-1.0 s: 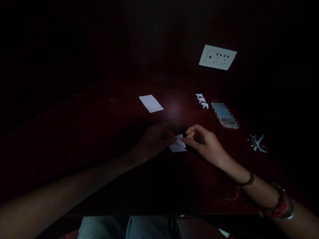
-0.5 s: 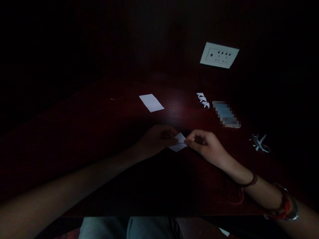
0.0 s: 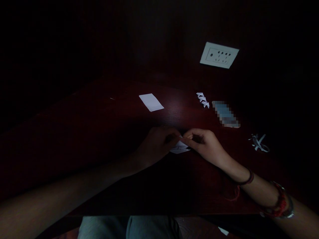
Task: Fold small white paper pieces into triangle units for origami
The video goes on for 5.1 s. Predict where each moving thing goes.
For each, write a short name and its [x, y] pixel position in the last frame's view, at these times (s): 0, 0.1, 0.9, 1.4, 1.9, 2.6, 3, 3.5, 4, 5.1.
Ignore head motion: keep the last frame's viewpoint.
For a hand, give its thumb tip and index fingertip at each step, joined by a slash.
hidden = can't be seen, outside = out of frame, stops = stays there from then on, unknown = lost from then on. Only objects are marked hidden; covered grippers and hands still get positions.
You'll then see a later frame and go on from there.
left hand: [179, 137]/[182, 141] [180, 137]/[181, 140] [180, 139]/[180, 143] [176, 132]/[177, 136] [175, 150]/[181, 151] [169, 156]/[187, 153] [167, 153]/[184, 153] [168, 154]/[183, 154] [171, 155]/[184, 155] [170, 156]/[186, 152]
right hand: [184, 140]/[183, 142] [185, 138]/[184, 142] [188, 136]/[186, 141] [184, 138]/[184, 140] [191, 148]/[186, 144] [191, 150]/[185, 149] [191, 151]/[185, 150] [189, 148]/[187, 149] [187, 146]/[190, 148] [193, 145]/[186, 144]

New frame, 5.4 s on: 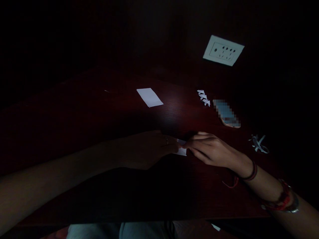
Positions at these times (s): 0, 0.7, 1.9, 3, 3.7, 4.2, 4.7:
right hand: [193, 150]/[185, 150] [190, 140]/[184, 130] [191, 146]/[183, 139] [189, 148]/[178, 139] [191, 148]/[183, 136] [189, 144]/[178, 139] [187, 143]/[177, 141]

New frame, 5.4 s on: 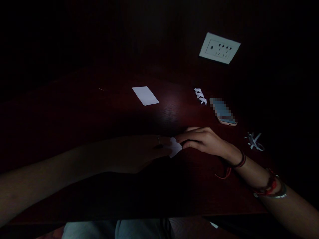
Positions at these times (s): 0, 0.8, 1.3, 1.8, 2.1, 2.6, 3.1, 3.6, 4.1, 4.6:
left hand: [153, 157]/[176, 153] [158, 158]/[173, 155] [156, 157]/[179, 154] [155, 157]/[179, 153] [155, 157]/[178, 152] [155, 157]/[180, 152] [153, 155]/[176, 151] [160, 159]/[178, 157] [165, 159]/[178, 158] [161, 153]/[174, 156]
right hand: [185, 148]/[176, 142] [180, 140]/[173, 132] [180, 138]/[174, 132] [179, 137]/[174, 132] [177, 136]/[174, 131] [184, 148]/[173, 142] [190, 144]/[182, 140] [180, 141]/[174, 129] [177, 145]/[172, 128] [185, 145]/[175, 138]

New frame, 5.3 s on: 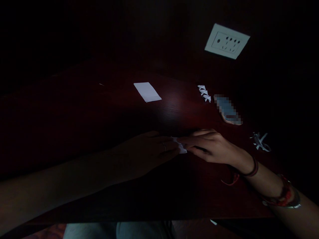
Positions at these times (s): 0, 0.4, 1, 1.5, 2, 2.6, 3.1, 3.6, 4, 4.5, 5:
right hand: [191, 149]/[178, 142] [192, 151]/[179, 146] [192, 153]/[180, 145] [197, 152]/[188, 146] [190, 149]/[181, 141] [190, 145]/[182, 135] [189, 144]/[182, 135] [192, 144]/[183, 137] [194, 150]/[180, 146] [194, 148]/[182, 143] [195, 148]/[182, 142]

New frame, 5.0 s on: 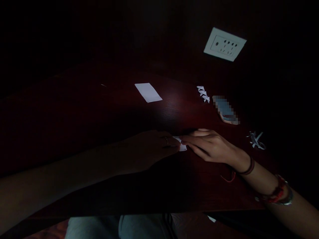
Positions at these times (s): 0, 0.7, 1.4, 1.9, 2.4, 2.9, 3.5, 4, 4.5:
left hand: [166, 151]/[186, 149] [167, 151]/[184, 148] [170, 152]/[182, 148] [169, 153]/[182, 148] [167, 155]/[182, 152] [166, 153]/[181, 150] [165, 141]/[181, 140] [167, 151]/[181, 146] [168, 155]/[183, 149]
right hand: [193, 146]/[181, 140] [191, 148]/[182, 135] [184, 146]/[180, 132] [188, 147]/[179, 141] [189, 153]/[183, 143] [193, 152]/[188, 146] [191, 148]/[185, 140] [187, 151]/[184, 144] [190, 145]/[185, 139]

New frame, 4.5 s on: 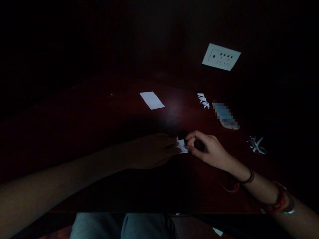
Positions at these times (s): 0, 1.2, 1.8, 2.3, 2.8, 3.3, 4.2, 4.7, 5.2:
right hand: [191, 148]/[186, 142] [190, 145]/[187, 139] [193, 151]/[185, 147] [195, 152]/[189, 149] [191, 151]/[186, 142] [190, 149]/[185, 138] [192, 149]/[185, 136] [191, 152]/[181, 141] [190, 153]/[182, 139]

